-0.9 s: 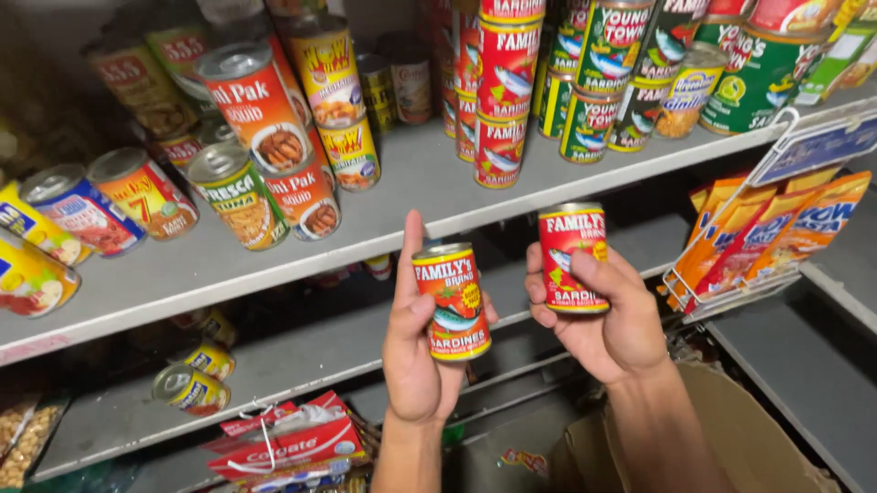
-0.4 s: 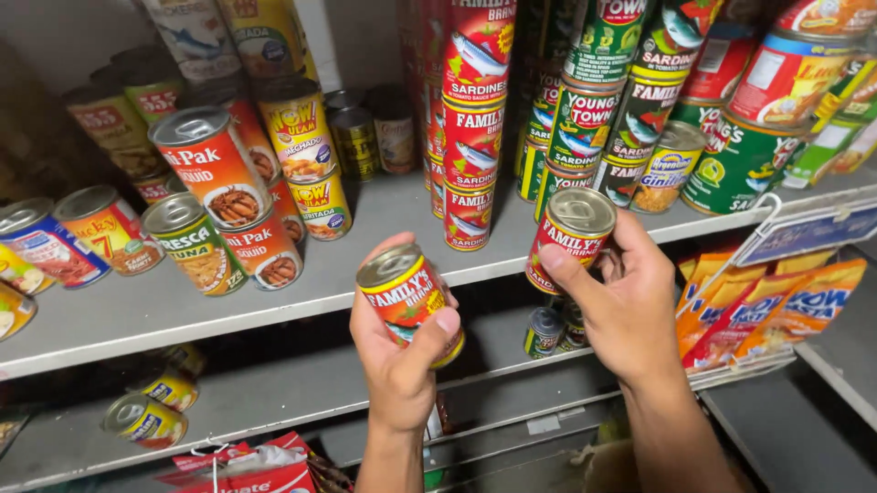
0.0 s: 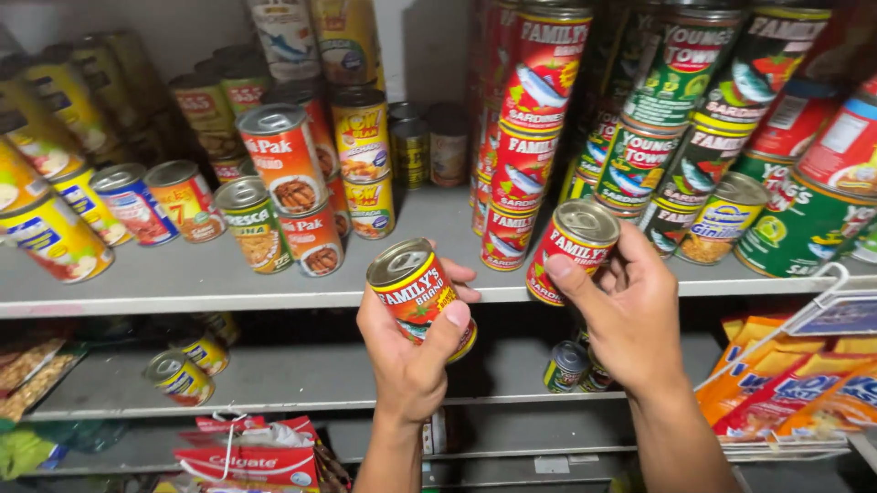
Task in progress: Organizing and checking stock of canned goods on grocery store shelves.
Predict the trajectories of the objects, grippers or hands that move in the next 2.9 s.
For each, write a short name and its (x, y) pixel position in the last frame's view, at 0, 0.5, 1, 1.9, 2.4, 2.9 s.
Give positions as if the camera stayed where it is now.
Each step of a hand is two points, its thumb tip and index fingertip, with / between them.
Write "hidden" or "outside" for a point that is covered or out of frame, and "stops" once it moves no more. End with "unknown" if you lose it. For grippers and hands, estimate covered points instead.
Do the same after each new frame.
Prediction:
orange-red Family's Brand sardine can with yellow rims: (421, 300) (367, 363) (403, 394) (446, 388) (488, 372) (498, 327)
red Family's Brand sardine can: (571, 252) (516, 351) (490, 380) stops
left hand: (458, 304)/(427, 248) (393, 366)/(386, 319) (427, 394)/(415, 357) (382, 365)/(453, 353) (408, 361)/(464, 337) (439, 317)/(470, 293)
right hand: (557, 262)/(568, 221) (517, 365)/(517, 311) (484, 390)/(490, 355) (498, 396)/(514, 345) (496, 397)/(489, 352) (499, 333)/(499, 295)

